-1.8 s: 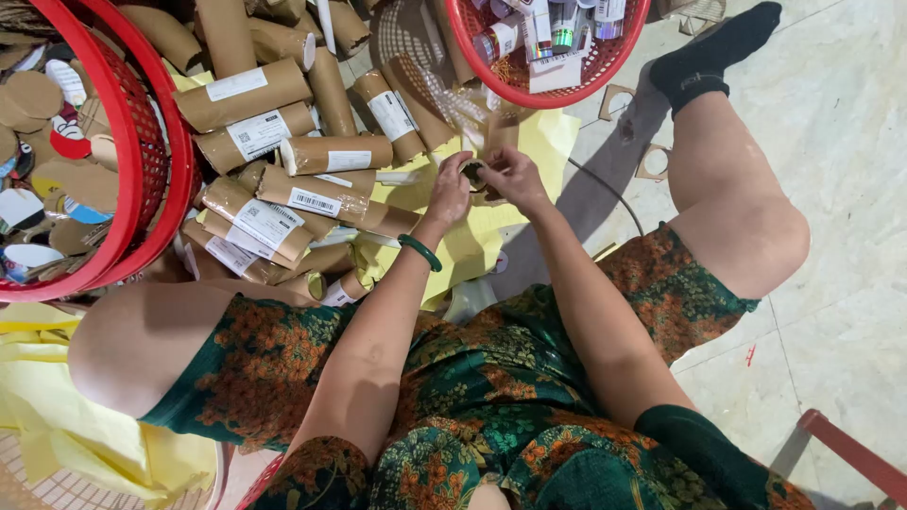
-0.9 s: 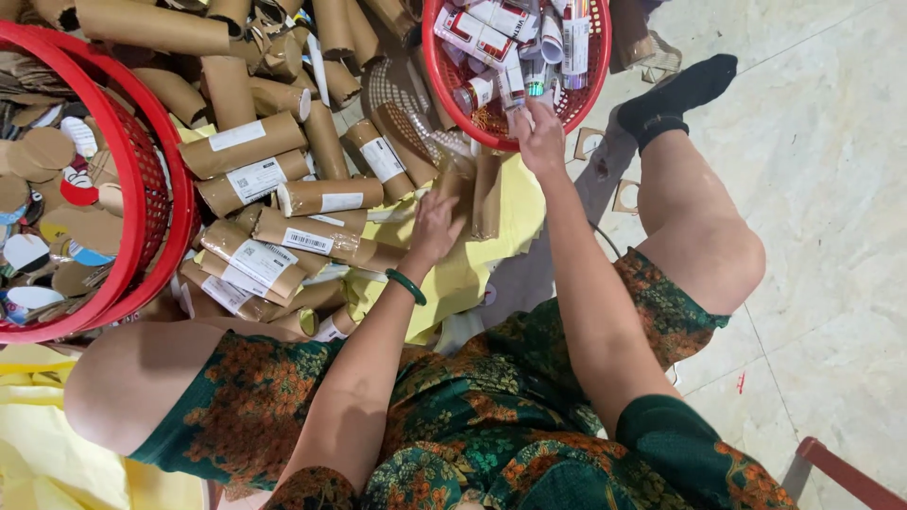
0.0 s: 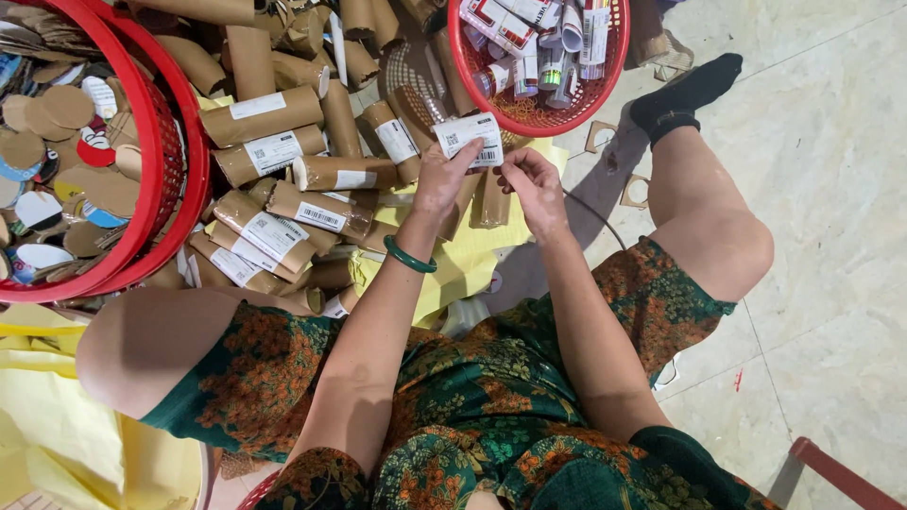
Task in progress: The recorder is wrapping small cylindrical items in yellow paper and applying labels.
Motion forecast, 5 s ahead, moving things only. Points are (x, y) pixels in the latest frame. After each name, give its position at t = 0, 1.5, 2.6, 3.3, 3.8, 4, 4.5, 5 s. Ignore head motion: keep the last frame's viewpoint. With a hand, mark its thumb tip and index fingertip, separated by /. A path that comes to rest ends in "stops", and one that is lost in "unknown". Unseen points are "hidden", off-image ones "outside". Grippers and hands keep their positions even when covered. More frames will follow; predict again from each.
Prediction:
brown cardboard tube: (458, 208) (458, 208) (461, 193) (470, 190) (485, 192) (478, 191) (456, 167) (386, 103)
white shipping label: (468, 139) (445, 140) (466, 202) (479, 206) (485, 192) (474, 186) (455, 171) (388, 107)
left hand: (478, 143)/(481, 132) (405, 127)/(412, 123) (431, 181)/(436, 176) (460, 229)/(458, 181) (485, 220)/(467, 196) (479, 200)/(475, 198) (461, 187)/(452, 184) (412, 141)/(398, 135)
right hand: (505, 165)/(504, 165) (544, 167)/(550, 166) (484, 196)/(481, 196) (494, 204)/(491, 202) (490, 181)/(497, 174) (480, 174)/(485, 164) (470, 178)/(470, 178) (474, 177)/(470, 170)

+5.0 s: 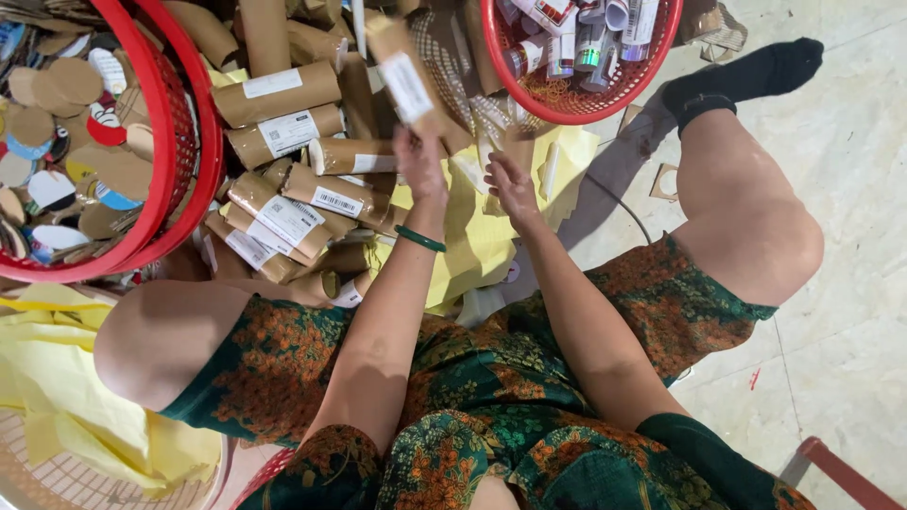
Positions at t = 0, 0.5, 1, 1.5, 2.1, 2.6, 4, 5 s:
brown cardboard tube: (404, 82) (361, 65) stops
white shipping label: (405, 86) (362, 64) stops
brown cardboard tube with taped end: (517, 159) (538, 151) (538, 147) (500, 155) (572, 184) stops
small holographic product box: hidden hidden hidden hidden hidden (519, 60) (528, 140) (473, 167)
left hand: (430, 124)/(415, 117) (477, 149)/(473, 129) (510, 175)/(496, 160) (487, 174)/(465, 161) (506, 140)/(504, 131) (520, 122)/(522, 108) (510, 170)/(498, 109) (480, 170)/(479, 174)
right hand: (493, 163)/(488, 155) (539, 163)/(547, 158) (516, 176)/(542, 160) (566, 112)/(561, 109) (551, 91)/(553, 83) (558, 163)/(548, 145) (542, 132)/(559, 106) (517, 196)/(520, 183)

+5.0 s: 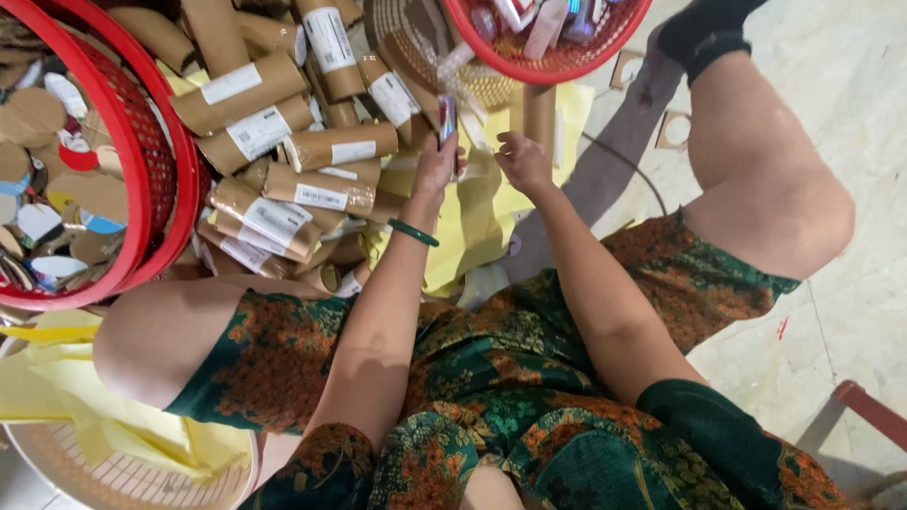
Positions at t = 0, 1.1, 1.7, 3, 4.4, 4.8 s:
small holographic product box: (448, 130) (436, 144) (432, 145) (433, 99) (510, 78) hidden
yellow wrapping paper sheet: (489, 198) (489, 198) (475, 206) (479, 180) (492, 76) (472, 88)
left hand: (455, 132)/(456, 137) (443, 139)/(444, 145) (437, 140)/(439, 144) (430, 94)/(440, 95) (499, 119)/(490, 81) (483, 107)/(480, 95)
right hand: (498, 154)/(500, 139) (492, 178)/(480, 154) (485, 175)/(489, 158) (515, 125)/(526, 120) (528, 91)/(521, 60) (509, 103)/(491, 87)

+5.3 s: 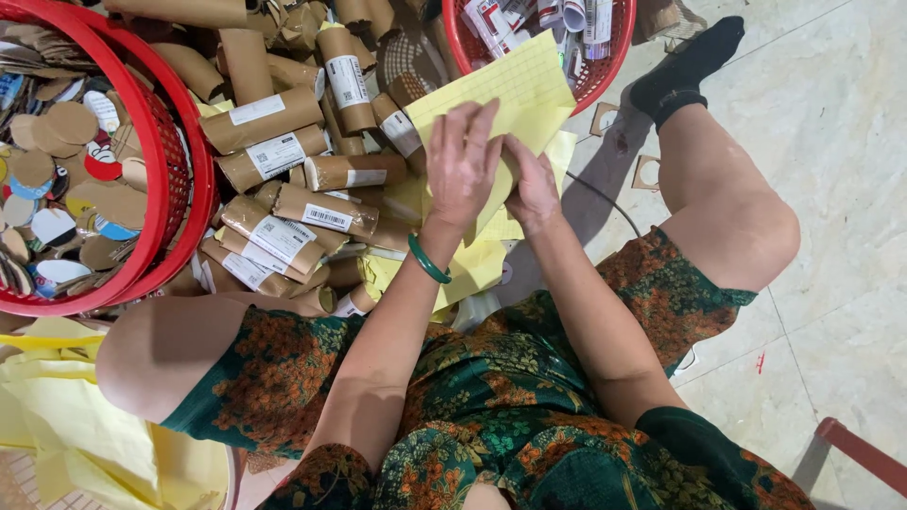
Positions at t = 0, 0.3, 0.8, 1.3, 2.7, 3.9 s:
yellow wrapping paper sheet: (499, 116) (538, 121) (522, 120) (541, 107) (483, 107) (516, 150)
left hand: (496, 137)/(494, 99) (439, 104)/(448, 85) (507, 143)/(495, 103) (534, 161)/(525, 109) (501, 142)/(483, 124) (492, 162)/(490, 129)
right hand: (512, 139)/(505, 121) (533, 128)/(519, 115) (519, 140)/(527, 113) (536, 132)/(555, 96) (522, 144)/(519, 141) (552, 130)/(553, 130)

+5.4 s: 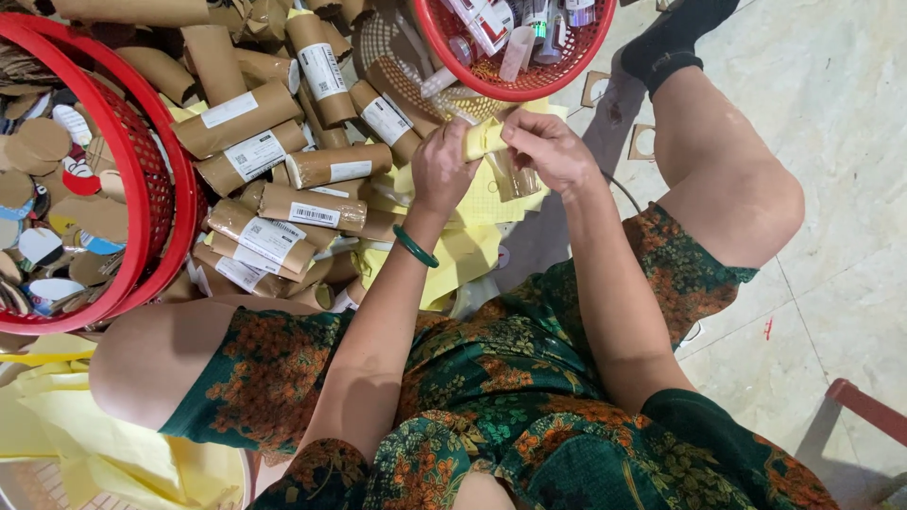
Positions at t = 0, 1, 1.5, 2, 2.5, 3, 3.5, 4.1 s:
brown cardboard tube with taped end: (516, 167) (507, 150) (496, 152) (492, 161) (469, 174) (474, 163) (484, 178) (481, 177)
yellow wrapping paper sheet: (483, 139) (459, 158) (449, 145) (460, 182) (465, 177) hidden hidden hidden
left hand: (480, 155)/(465, 123) (459, 186)/(445, 157) (449, 171)/(434, 131) (462, 188)/(454, 180) (461, 155)/(468, 150) (459, 144)/(460, 123) (485, 176)/(477, 161) (469, 183)/(476, 160)
right hand: (508, 129)/(507, 139) (504, 149)/(528, 128) (506, 172)/(503, 136) (498, 172)/(476, 147) (465, 195)/(467, 153) (477, 182)/(478, 150) (481, 176)/(480, 162) (478, 170)/(478, 165)

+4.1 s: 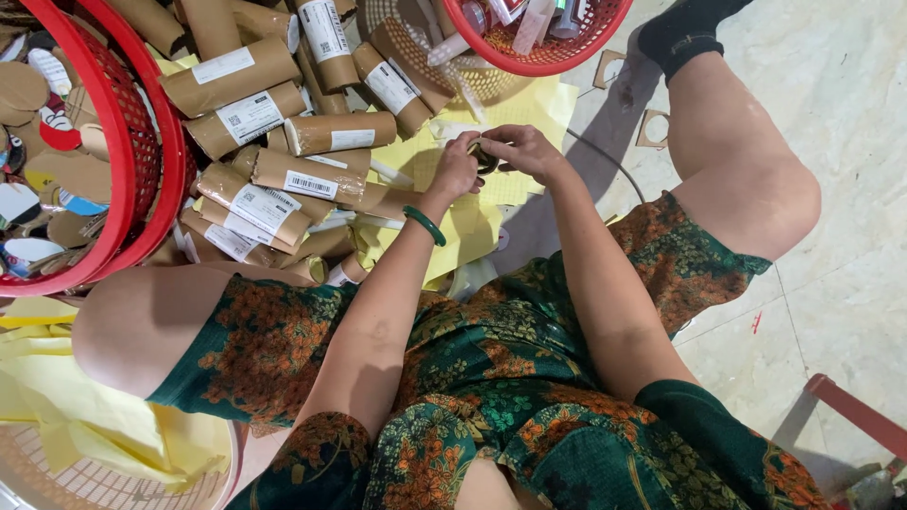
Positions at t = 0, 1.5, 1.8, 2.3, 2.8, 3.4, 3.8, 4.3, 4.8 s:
brown cardboard tube with taped end: (482, 154) (485, 158) (476, 126) (441, 90) (410, 83) stops
left hand: (473, 159)/(481, 136) (475, 152)/(475, 145) (470, 129)/(455, 122) (475, 122)/(420, 99) (453, 133)/(435, 105) (385, 44)/(374, 27) outside outside outside
right hand: (484, 146)/(484, 141) (485, 147)/(484, 144) (516, 115)/(516, 104) (479, 131)/(487, 122) (452, 135)/(445, 114) (423, 62)/(420, 50) outside outside outside

